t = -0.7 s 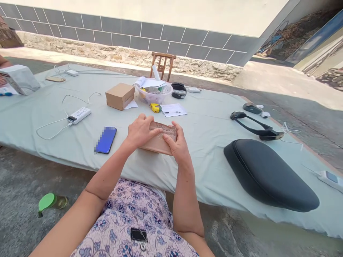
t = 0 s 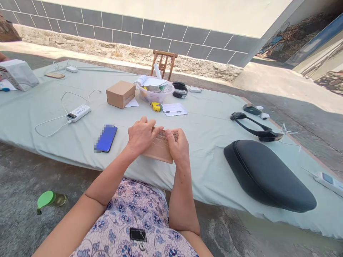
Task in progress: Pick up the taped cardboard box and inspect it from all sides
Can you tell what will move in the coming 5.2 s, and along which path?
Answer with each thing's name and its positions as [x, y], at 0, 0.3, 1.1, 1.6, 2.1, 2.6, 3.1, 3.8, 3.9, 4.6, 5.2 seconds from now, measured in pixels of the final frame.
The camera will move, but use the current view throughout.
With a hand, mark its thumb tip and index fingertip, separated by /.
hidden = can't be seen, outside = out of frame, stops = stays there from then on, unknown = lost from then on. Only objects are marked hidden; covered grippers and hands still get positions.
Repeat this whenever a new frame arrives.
taped cardboard box with scribbles: [158, 146] [158, 146] [159, 142] [159, 140] [160, 142] [161, 141] [162, 139] [161, 139] [160, 139] [159, 139] [156, 126]
black marker pen: [176, 151] [176, 151] [176, 151] [176, 151] [176, 151] [182, 152] [187, 152] [200, 160] [218, 161] [185, 144] [182, 146]
left hand: [161, 127]/[153, 131] [160, 127]/[153, 130] [161, 124]/[154, 126] [158, 121]/[153, 124] [153, 125]/[151, 127] [153, 124]/[152, 126] [152, 121]/[153, 125] [152, 121]/[152, 124] [152, 121]/[152, 124] [151, 120]/[152, 124] [143, 132]/[149, 130]
right hand: [166, 130]/[169, 135] [164, 131]/[168, 135] [167, 133]/[167, 130] [168, 128]/[168, 130] [180, 130]/[170, 127] [177, 154]/[173, 150] [181, 151]/[184, 146] [193, 151]/[190, 150] [209, 148]/[203, 149] [179, 144]/[184, 139] [176, 148]/[182, 144]

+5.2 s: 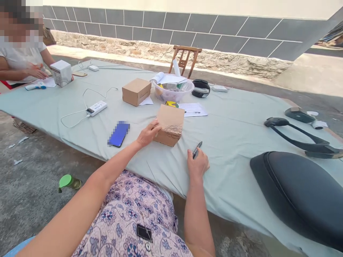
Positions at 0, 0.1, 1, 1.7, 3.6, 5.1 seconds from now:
taped cardboard box with scribbles: [169, 126] [169, 125] [169, 123] [169, 123] [169, 123] [170, 139]
smartphone with blue screen: [119, 134] [119, 134] [119, 134] [136, 135] [122, 135] [120, 136]
left hand: [155, 131]/[162, 129] [152, 131]/[160, 129] [116, 125]/[114, 121] [132, 136]/[129, 135] [116, 128]/[114, 133] [156, 138]/[153, 131]
right hand: [190, 150]/[197, 147] [190, 151]/[197, 148] [178, 155]/[180, 149] [177, 155]/[176, 151] [157, 162]/[156, 155] [182, 152]/[188, 148]

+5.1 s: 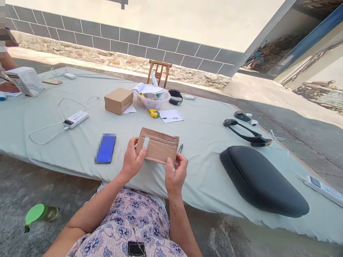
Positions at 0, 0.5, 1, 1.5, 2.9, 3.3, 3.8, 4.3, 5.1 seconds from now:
taped cardboard box with scribbles: [158, 146] [159, 149] [155, 157] [151, 143] [155, 139] [147, 138] [150, 136] [154, 142] [150, 144]
left hand: [145, 147]/[141, 140] [145, 150]/[142, 142] [148, 157]/[141, 143] [145, 154]/[140, 143] [144, 147]/[140, 143] [133, 140]/[133, 139] [145, 152]/[138, 136] [144, 158]/[143, 142] [130, 143]/[130, 140]
right hand: [169, 158]/[174, 153] [168, 159]/[176, 152] [160, 160]/[170, 148] [154, 156]/[164, 146] [150, 155]/[149, 149] [144, 154]/[140, 146] [141, 154]/[140, 146] [140, 155]/[154, 139] [173, 152]/[172, 148]

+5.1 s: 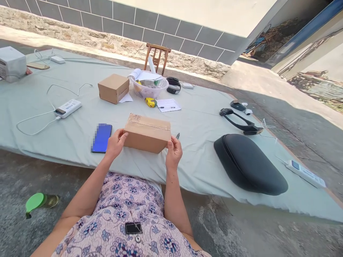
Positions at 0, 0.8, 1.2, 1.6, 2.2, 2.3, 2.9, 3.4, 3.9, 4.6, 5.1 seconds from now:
taped cardboard box with scribbles: [147, 133] [148, 131] [148, 137] [147, 136] [146, 135] [146, 135] [147, 133] [153, 135] [148, 136] [146, 136] [146, 141]
left hand: [126, 133]/[126, 130] [126, 137]/[123, 138] [139, 143]/[128, 136] [144, 143]/[126, 132] [128, 141]/[125, 132] [126, 142]/[125, 139] [126, 144]/[124, 144] [138, 144]/[127, 140] [145, 146]/[121, 127] [126, 137]/[122, 125] [124, 141]/[122, 129]
right hand: [170, 141]/[169, 137] [166, 148]/[166, 146] [155, 145]/[167, 143] [151, 144]/[165, 143] [164, 149]/[167, 146] [161, 151]/[164, 150] [160, 153]/[162, 154] [155, 148]/[169, 146] [159, 150]/[166, 150] [157, 153]/[162, 155] [166, 151]/[170, 142]

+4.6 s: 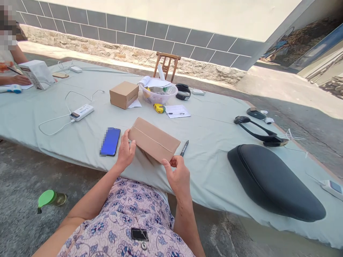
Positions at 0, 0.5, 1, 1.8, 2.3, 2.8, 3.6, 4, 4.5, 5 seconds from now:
taped cardboard box with scribbles: [154, 141] [153, 146] [151, 148] [150, 151] [156, 143] [160, 142] [166, 142] [170, 142] [157, 142] [154, 142]
left hand: [133, 141]/[130, 129] [132, 145]/[131, 133] [148, 149]/[130, 127] [127, 135]/[128, 138] [146, 148]/[150, 139] [171, 164]/[178, 159] [152, 154]/[151, 138] [152, 152]/[147, 139] [141, 145]/[143, 136] [148, 147]/[140, 139]
right hand: [165, 158]/[170, 161] [173, 157]/[179, 149] [160, 163]/[163, 155] [163, 163]/[165, 160] [165, 160]/[171, 153] [166, 159]/[170, 148] [178, 159]/[183, 151] [194, 162]/[194, 159] [180, 157]/[178, 155] [167, 153]/[174, 152]

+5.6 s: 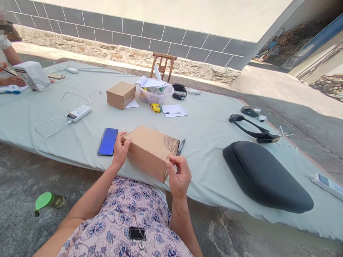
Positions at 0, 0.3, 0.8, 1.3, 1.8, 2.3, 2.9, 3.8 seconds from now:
taped cardboard box with scribbles: [152, 151] [154, 150] [155, 139] [154, 139] [152, 139] [151, 137] [159, 144] [154, 142]
left hand: [129, 138]/[127, 133] [136, 141]/[135, 134] [149, 160]/[152, 148] [143, 154]/[147, 145] [139, 148]/[143, 139] [136, 141]/[134, 138] [153, 157]/[138, 133] [152, 157]/[133, 130]
right hand: [168, 161]/[168, 157] [157, 160]/[159, 159] [151, 153]/[152, 157] [165, 151]/[168, 149] [165, 154]/[166, 148] [160, 158]/[165, 148] [176, 161]/[179, 152] [171, 160]/[174, 147]

